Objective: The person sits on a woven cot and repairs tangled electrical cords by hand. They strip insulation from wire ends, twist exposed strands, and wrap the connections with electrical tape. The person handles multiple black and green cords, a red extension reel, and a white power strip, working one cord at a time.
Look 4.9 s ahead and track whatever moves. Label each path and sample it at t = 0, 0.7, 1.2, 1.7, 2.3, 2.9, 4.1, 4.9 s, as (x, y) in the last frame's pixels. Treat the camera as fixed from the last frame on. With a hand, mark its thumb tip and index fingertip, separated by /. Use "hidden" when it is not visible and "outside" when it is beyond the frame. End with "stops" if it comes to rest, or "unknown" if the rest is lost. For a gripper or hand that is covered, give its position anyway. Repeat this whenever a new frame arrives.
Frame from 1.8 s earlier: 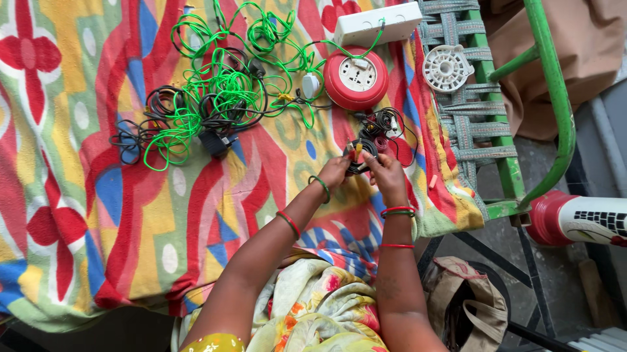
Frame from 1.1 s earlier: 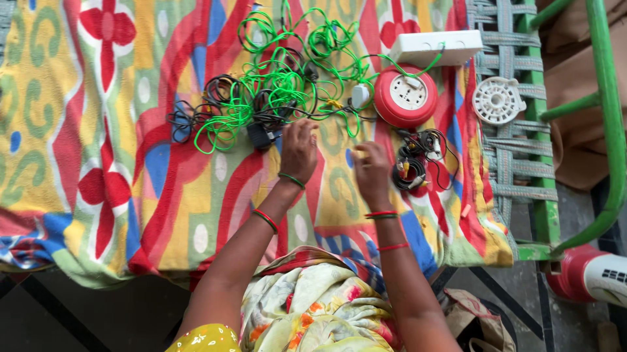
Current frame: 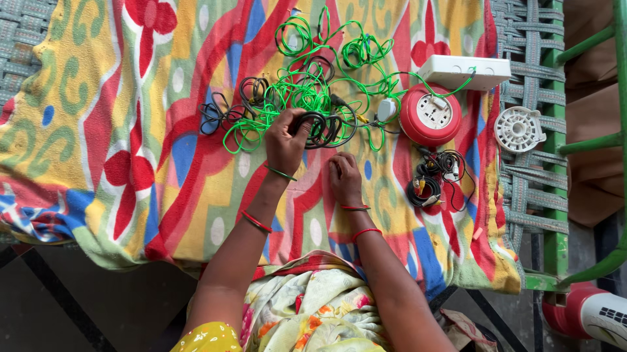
black power cord with three-pin plug: (321, 128) (317, 146) (318, 167) (309, 147) (318, 145) (336, 167) (350, 180) (343, 193)
left hand: (310, 120)/(307, 114) (315, 175)/(325, 180) (310, 156)/(298, 152) (309, 146)/(294, 134) (293, 134)/(299, 122) (285, 128)/(291, 107) (323, 144)/(321, 141) (311, 109)/(320, 105)
right hand: (332, 164)/(332, 160) (330, 164)/(332, 160) (334, 167)/(333, 158) (331, 166)/(331, 162) (330, 163)/(342, 146) (365, 148)/(363, 166) (365, 159)/(365, 155) (355, 150)/(360, 150)

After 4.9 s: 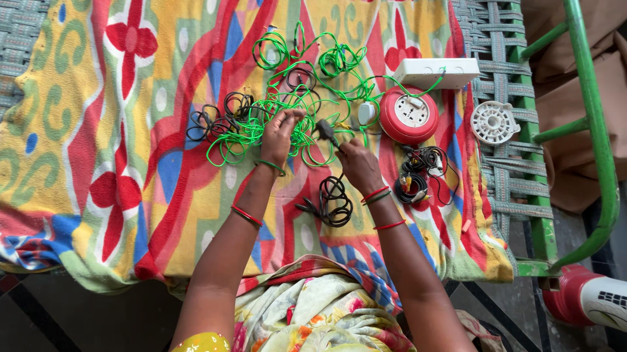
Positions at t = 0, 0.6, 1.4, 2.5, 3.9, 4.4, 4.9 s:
black power cord with three-pin plug: (332, 198) (317, 199) (327, 181) (312, 157) (301, 153) (296, 161) (286, 164)
left hand: (293, 118)/(301, 113) (313, 151)/(315, 145) (315, 156)/(320, 151) (280, 138)/(288, 145) (241, 152)/(247, 149) (240, 146)/(243, 146) (331, 173)/(323, 142)
right hand: (338, 154)/(343, 154) (331, 175)/(333, 169) (330, 177)/(322, 168) (354, 145)/(353, 146) (417, 132)/(407, 137) (386, 142)/(376, 140) (329, 161)/(325, 154)

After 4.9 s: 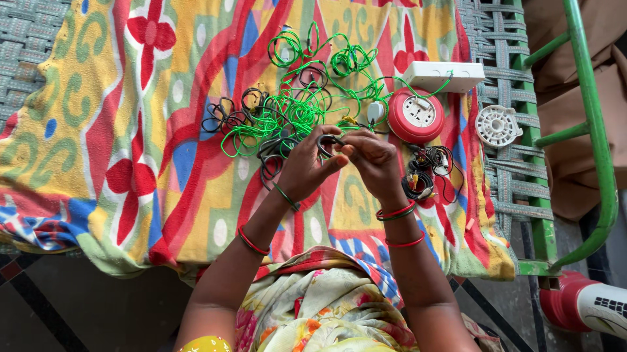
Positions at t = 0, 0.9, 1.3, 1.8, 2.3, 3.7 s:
black power cord with three-pin plug: (304, 152) (304, 148) (309, 148) (314, 148) (319, 143) (318, 151)
left hand: (347, 159)/(339, 132) (322, 143)/(333, 148) (326, 150)/(339, 145) (335, 163)/(339, 151) (332, 146)/(331, 160) (331, 153)/(333, 146)
right hand: (345, 149)/(341, 143) (329, 157)/(341, 123) (330, 158)/(342, 123) (338, 147)/(339, 136) (349, 149)/(349, 133) (343, 153)/(344, 140)

